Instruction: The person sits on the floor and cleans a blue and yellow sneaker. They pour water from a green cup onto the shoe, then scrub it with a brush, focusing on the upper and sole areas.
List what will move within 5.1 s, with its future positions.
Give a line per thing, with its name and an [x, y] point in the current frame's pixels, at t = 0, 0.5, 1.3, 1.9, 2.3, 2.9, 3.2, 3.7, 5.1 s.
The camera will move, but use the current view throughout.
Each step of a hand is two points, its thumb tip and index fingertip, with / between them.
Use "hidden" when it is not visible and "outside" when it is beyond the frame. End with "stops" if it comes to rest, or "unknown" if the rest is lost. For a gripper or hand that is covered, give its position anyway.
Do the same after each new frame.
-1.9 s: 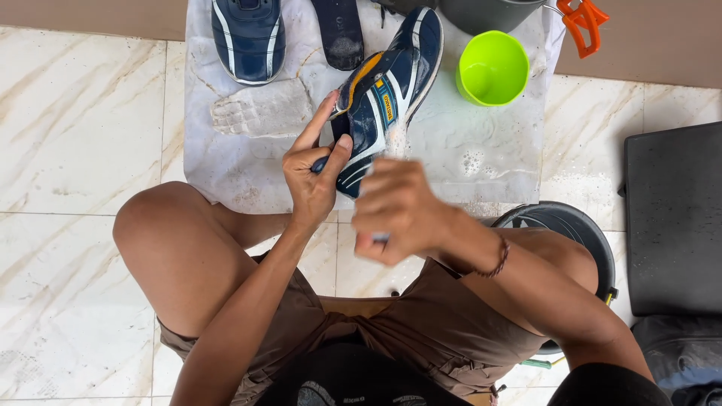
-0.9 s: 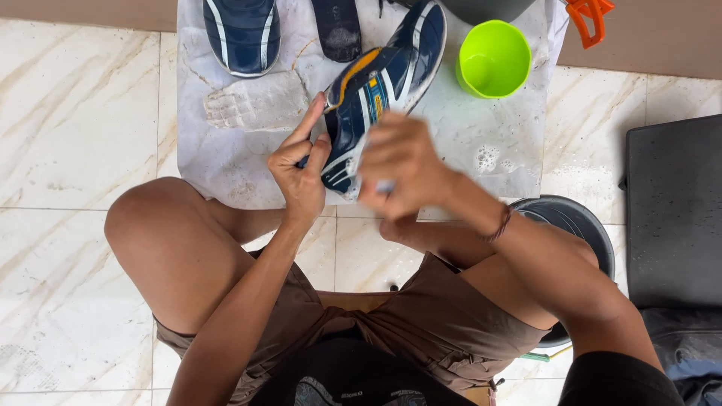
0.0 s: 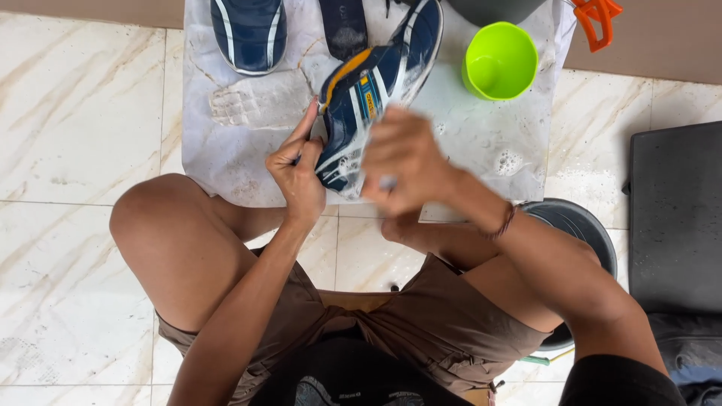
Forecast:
blue and yellow sneaker: [373, 95] [372, 94] [381, 98] [369, 101] [368, 101] [371, 99] [368, 104] [366, 116] [362, 110]
light blue scrub brush: [372, 156] [402, 111] [359, 198] [395, 121] [391, 136] [398, 122] [392, 143] [400, 114] hidden
left hand: [320, 139]/[323, 163] [316, 145]/[309, 173] [324, 141]/[329, 174] [320, 145]/[323, 174] [318, 144]/[310, 175] [316, 143]/[307, 176] [333, 139]/[324, 161] [344, 139]/[335, 162] [338, 142]/[337, 145]
right hand: [369, 167]/[391, 180] [395, 131]/[411, 143] [349, 206]/[366, 215] [385, 138]/[408, 153] [385, 155]/[398, 167] [384, 142]/[404, 155] [385, 157]/[405, 164] [391, 120]/[406, 135] unknown

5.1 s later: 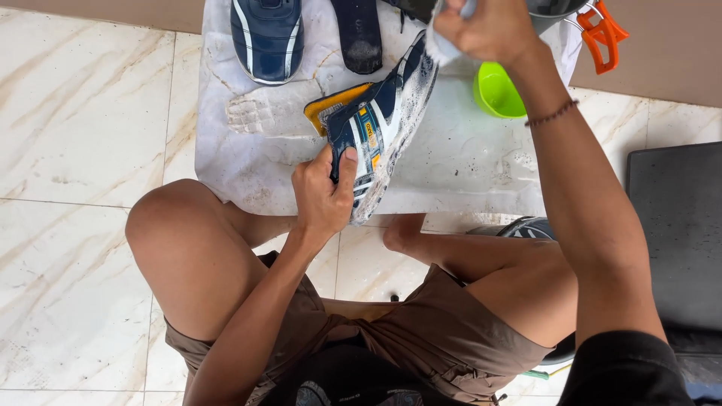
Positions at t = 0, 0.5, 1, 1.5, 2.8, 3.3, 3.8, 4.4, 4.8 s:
blue and yellow sneaker: [378, 124] [381, 127] [383, 134] [381, 130] [383, 144] [404, 129] [387, 170] [390, 159] [389, 157]
light blue scrub brush: hidden [429, 89] [426, 118] [426, 120] [412, 136] [364, 179] [388, 125] [398, 108] [398, 108]
left hand: [354, 154]/[351, 157] [352, 149]/[346, 184] [352, 149]/[349, 183] [356, 155]/[352, 166] [328, 163]/[345, 187] [335, 175]/[344, 192] [367, 192]/[360, 190] [379, 180]/[364, 177] [379, 179]/[369, 163]

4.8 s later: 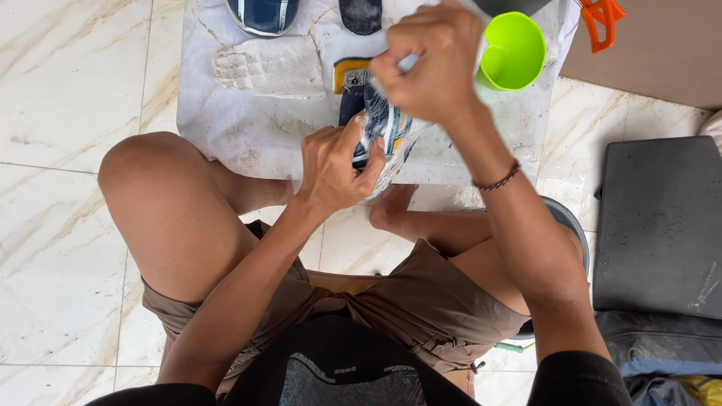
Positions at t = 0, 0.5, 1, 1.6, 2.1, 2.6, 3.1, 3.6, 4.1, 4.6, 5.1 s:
blue and yellow sneaker: [389, 118] [390, 132] [390, 103] [390, 99] [390, 101] [384, 101] [393, 92] [395, 94] stops
light blue scrub brush: [402, 65] [388, 90] [415, 86] [426, 86] [423, 100] [406, 111] [406, 138] [407, 126] [395, 154] [395, 150] [389, 159]
left hand: [378, 141]/[368, 125] [379, 144]/[370, 136] [355, 132]/[361, 118] [338, 111]/[343, 152] [350, 108]/[346, 150] [350, 103]/[343, 137] [358, 104]/[353, 137] [354, 105]/[352, 135] stops
right hand: [396, 58]/[412, 73] [392, 73]/[422, 87] [415, 93]/[430, 112] [410, 92]/[436, 116] [407, 102]/[434, 124] [407, 109]/[425, 131] [391, 137]/[418, 158] [389, 132]/[420, 148] [380, 156]/[407, 174] [384, 154]/[410, 174] [380, 161]/[404, 179]

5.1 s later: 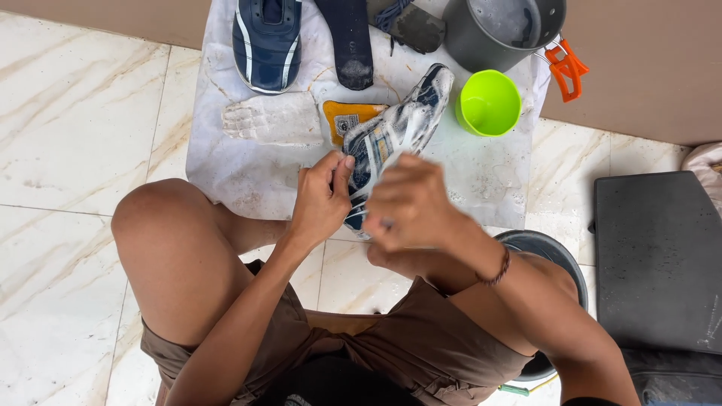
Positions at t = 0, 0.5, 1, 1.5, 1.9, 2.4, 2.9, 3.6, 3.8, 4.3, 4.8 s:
light blue scrub brush: [381, 201] [383, 199] [386, 194] [395, 187] [423, 152] [426, 139] [431, 131] [395, 194] [396, 184] [387, 197] [402, 191]
right hand: [372, 203]/[395, 219] [375, 206]/[395, 221] [379, 203]/[397, 217] [385, 193]/[408, 208] [404, 161]/[429, 178] [417, 150]/[436, 166] [430, 142]/[444, 159] [380, 200]/[406, 215] [385, 193]/[407, 209] [388, 205]/[405, 219] [401, 191]/[419, 202]

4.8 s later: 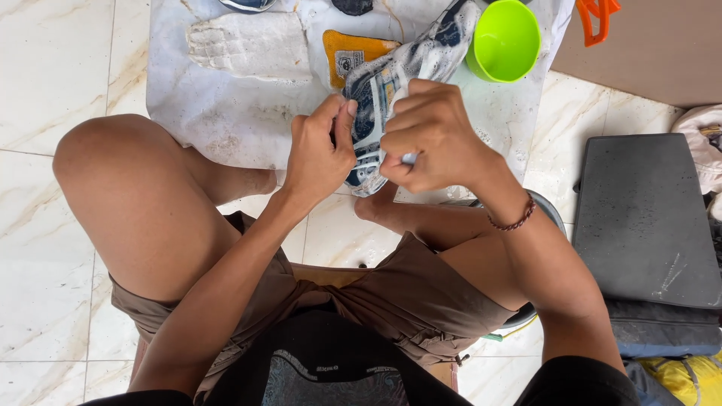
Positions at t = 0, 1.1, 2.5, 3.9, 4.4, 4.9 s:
blue and yellow sneaker: [397, 90] [402, 88] [385, 106] [379, 112] [386, 108] [401, 104]
light blue scrub brush: [404, 140] [394, 155] [406, 101] [400, 95] [419, 55] [433, 40]
left hand: [349, 106]/[340, 131] [349, 110]/[348, 130] [359, 99]/[344, 129] [330, 79]/[361, 73] [327, 89]/[370, 114] [346, 102]/[374, 127]
right hand: [403, 140]/[423, 153] [395, 155]/[414, 170] [404, 108]/[419, 126] [391, 99]/[408, 124] [413, 54]/[422, 77] [429, 29]/[440, 57]

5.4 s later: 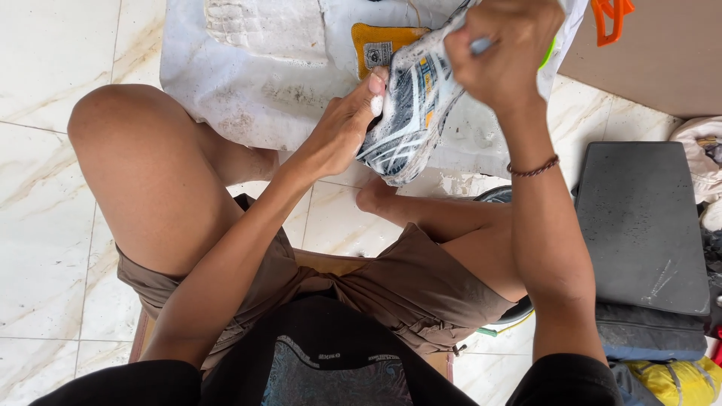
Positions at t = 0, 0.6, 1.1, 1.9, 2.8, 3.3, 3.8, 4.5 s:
blue and yellow sneaker: [424, 88] [419, 81] [421, 81] [417, 86] [420, 86] [423, 84] [423, 86] [394, 48]
light blue scrub brush: [465, 45] [428, 116] [420, 140] [462, 85] [371, 162] [365, 157] [391, 183] [403, 141]
left hand: [372, 78]/[396, 110] [373, 73]/[388, 100] [392, 98]/[388, 91] [393, 96]/[386, 83] [374, 106]/[371, 74] [375, 105]/[369, 72] [383, 104]/[370, 74] [370, 50]/[364, 47]
right hand: [464, 39]/[475, 65] [423, 119]/[437, 144] [417, 142]/[437, 159] [456, 89]/[470, 113] [339, 194]/[353, 211] [339, 182]/[351, 210] [381, 210]/[383, 232] [372, 172]/[391, 197]

